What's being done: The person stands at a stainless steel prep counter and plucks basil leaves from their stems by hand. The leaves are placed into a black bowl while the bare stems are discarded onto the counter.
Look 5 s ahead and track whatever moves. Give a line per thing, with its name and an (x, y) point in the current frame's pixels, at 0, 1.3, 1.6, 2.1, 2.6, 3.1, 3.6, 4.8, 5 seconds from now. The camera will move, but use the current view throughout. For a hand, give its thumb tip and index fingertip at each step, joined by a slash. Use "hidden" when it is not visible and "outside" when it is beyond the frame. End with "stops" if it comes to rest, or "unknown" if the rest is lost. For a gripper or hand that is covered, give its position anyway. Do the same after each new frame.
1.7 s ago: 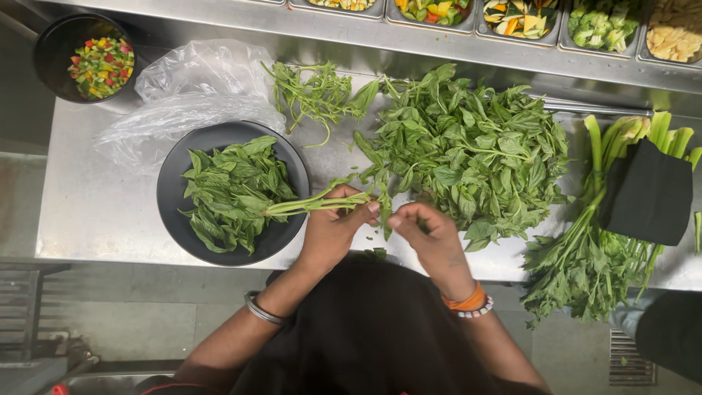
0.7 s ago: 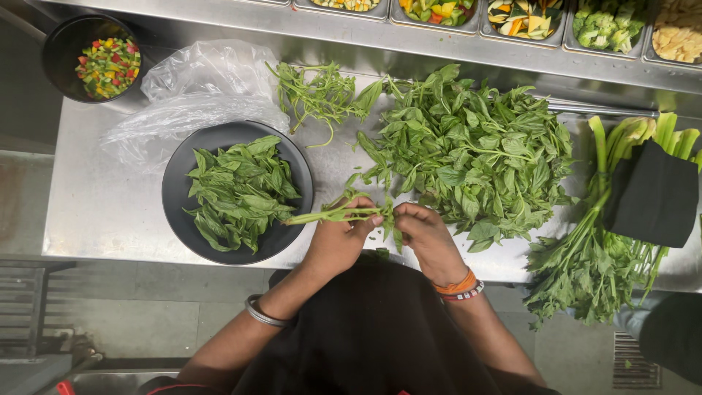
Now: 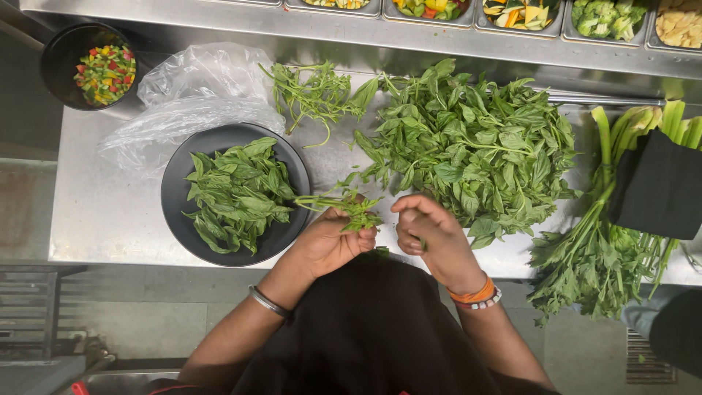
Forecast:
thick-stemmed basil sprig: (346, 208) (335, 212) (341, 214) (342, 213) (331, 212) (333, 219) (333, 216) (330, 219) (339, 228)
left hand: (356, 219)/(363, 203) (347, 233)/(361, 217) (356, 231)/(366, 222) (357, 233)/(363, 224) (370, 228)/(373, 221) (373, 232)/(381, 224) (378, 235)/(380, 232) (374, 224)/(375, 218) (380, 230)/(380, 222)
right hand: (405, 220)/(397, 212) (420, 238)/(417, 236) (409, 220)/(395, 217) (388, 232)/(384, 228) (388, 228)/(387, 219) (408, 232)/(403, 234) (390, 237)/(386, 231) (386, 233)/(384, 228) (396, 229)/(393, 232)

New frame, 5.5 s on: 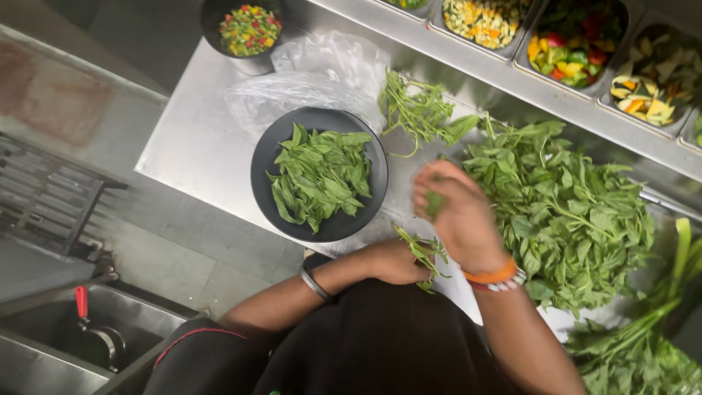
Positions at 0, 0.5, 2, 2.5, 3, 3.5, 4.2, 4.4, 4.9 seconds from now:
thick-stemmed basil sprig: (420, 252) (407, 228) (440, 29) stops
leafy basil sprig: hidden hidden (565, 174) (506, 181) (473, 183) (473, 190) (462, 211) (462, 212) (462, 206)
left hand: (428, 275)/(429, 271) (418, 251)/(417, 254) (504, 169)/(502, 162) (502, 164)/(504, 167) (463, 152)/(469, 152) (474, 177)/(479, 166) (470, 187)/(472, 182) (475, 184)/(475, 186) (462, 176)/(459, 177)
right hand: (434, 183)/(428, 180) (496, 184)/(484, 176) (631, 171)/(659, 156) (534, 205)/(532, 173) (511, 199)/(515, 185) (523, 201)/(537, 186) (482, 197)/(481, 183) (478, 201)/(477, 191) (532, 202)/(517, 184)

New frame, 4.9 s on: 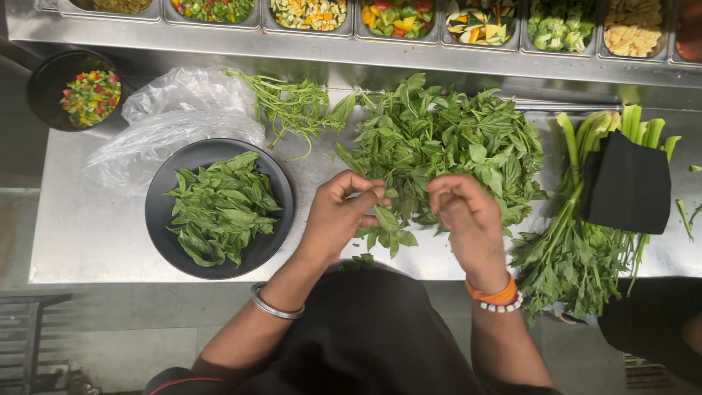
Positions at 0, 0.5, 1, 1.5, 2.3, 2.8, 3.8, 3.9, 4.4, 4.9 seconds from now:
leafy basil sprig: (386, 223) (379, 243) (380, 251) (352, 250) (373, 221) (374, 232) (375, 235) (381, 238) (389, 249) (387, 242)
left hand: (376, 192)/(374, 194) (384, 195)/(378, 204) (389, 214)/(390, 211) (388, 207)/(394, 212) (373, 185)/(364, 193) (379, 194)/(370, 196) (386, 209)/(378, 214) (390, 218)/(389, 213) (399, 232)/(400, 229) (390, 221)/(393, 219)
right hand: (447, 200)/(428, 188) (380, 229)/(384, 215) (402, 216)/(395, 219) (428, 213)/(426, 223) (370, 239)/(383, 229) (389, 229)/(386, 219) (399, 229)/(398, 228) (403, 226)/(400, 229) (411, 230)/(406, 231) (435, 220)/(430, 218)

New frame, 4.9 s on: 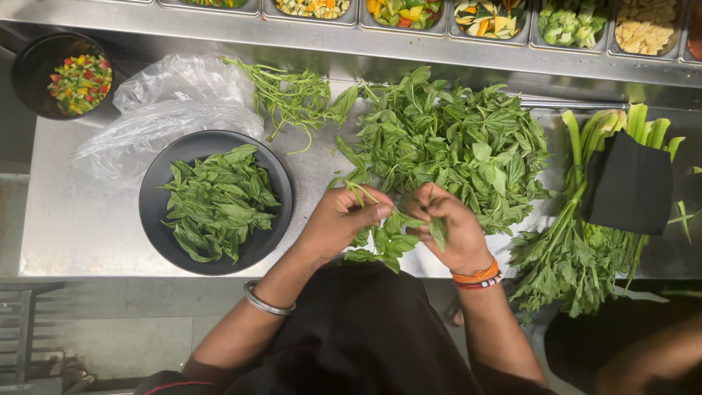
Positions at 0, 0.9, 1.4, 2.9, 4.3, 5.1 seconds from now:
leafy basil sprig: (383, 233) (377, 236) (381, 237) (367, 215) (359, 231) (368, 214)
left hand: (386, 211)/(389, 208) (384, 205)/(386, 204) (384, 204)/(389, 207) (378, 203)/(374, 202) (379, 206)/(379, 212) (366, 205)/(363, 191)
right hand: (433, 208)/(427, 206) (402, 213)/(395, 209) (419, 213)/(412, 211) (419, 218)/(411, 206) (414, 201)/(416, 211) (308, 151)/(303, 134)

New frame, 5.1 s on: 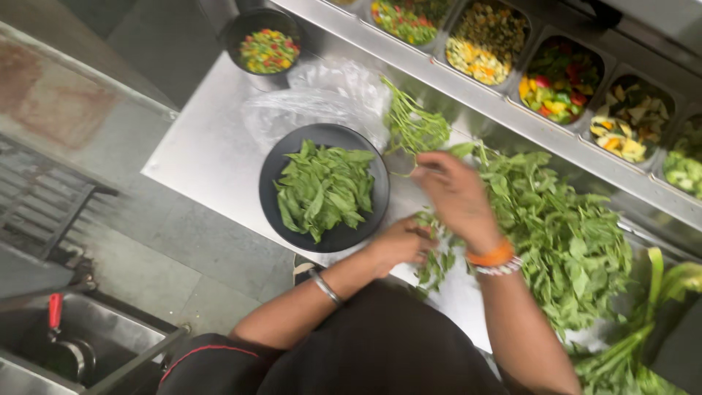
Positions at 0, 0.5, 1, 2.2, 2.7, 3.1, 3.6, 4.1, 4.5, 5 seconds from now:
leafy basil sprig: (433, 252) (442, 247) (434, 247) (419, 233) (429, 233) (434, 223) (442, 228) (435, 220) (444, 227) (442, 233)
left hand: (435, 243)/(434, 232) (439, 246)/(445, 232) (440, 241)/(438, 234) (422, 222)/(421, 218) (428, 229)/(425, 226) (423, 222)/(420, 218) (433, 230)/(430, 226) (421, 222)/(418, 217) (423, 227)/(422, 221) (436, 237)/(434, 228)
right hand: (419, 176)/(417, 162) (440, 264)/(447, 254) (445, 262)/(449, 244) (466, 269)/(461, 262) (435, 250)/(433, 254) (458, 272)/(457, 270) (428, 247)/(425, 244) (449, 263)/(445, 262) (450, 249)/(458, 240) (448, 253)/(448, 251)

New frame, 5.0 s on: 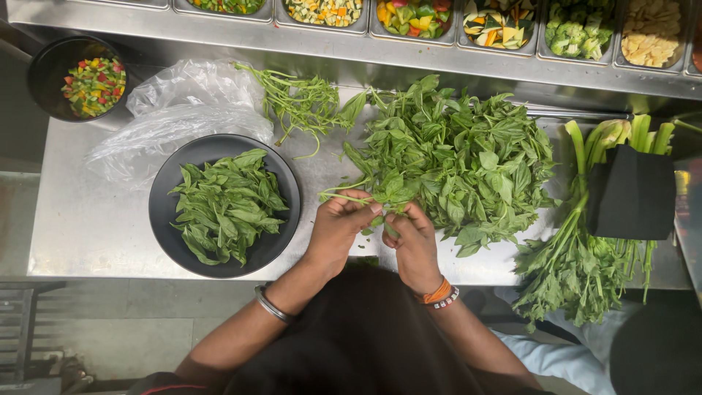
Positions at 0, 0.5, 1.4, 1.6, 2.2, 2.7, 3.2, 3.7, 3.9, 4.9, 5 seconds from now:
leafy basil sprig: (381, 200) (368, 189) (387, 222) (391, 228) (395, 230) (384, 219) (385, 224) (384, 210) (377, 205) (376, 204) (371, 197)
left hand: (376, 207)/(371, 197) (354, 195)/(350, 187) (373, 224)/(375, 215) (377, 228)/(378, 220) (382, 230)/(383, 224) (378, 220)/(379, 215) (380, 224)/(383, 216) (366, 211)/(369, 205) (361, 206)/(359, 201) (366, 208)/(366, 202) (360, 202)/(360, 196)
right hand: (394, 218)/(393, 217) (400, 231)/(396, 230) (396, 224)/(380, 226) (399, 224)/(385, 235) (406, 226)/(393, 230) (425, 202)/(414, 202) (401, 229)/(395, 224) (410, 220)/(400, 211) (400, 220)/(396, 205) (412, 229)/(408, 230) (413, 227)/(408, 226)

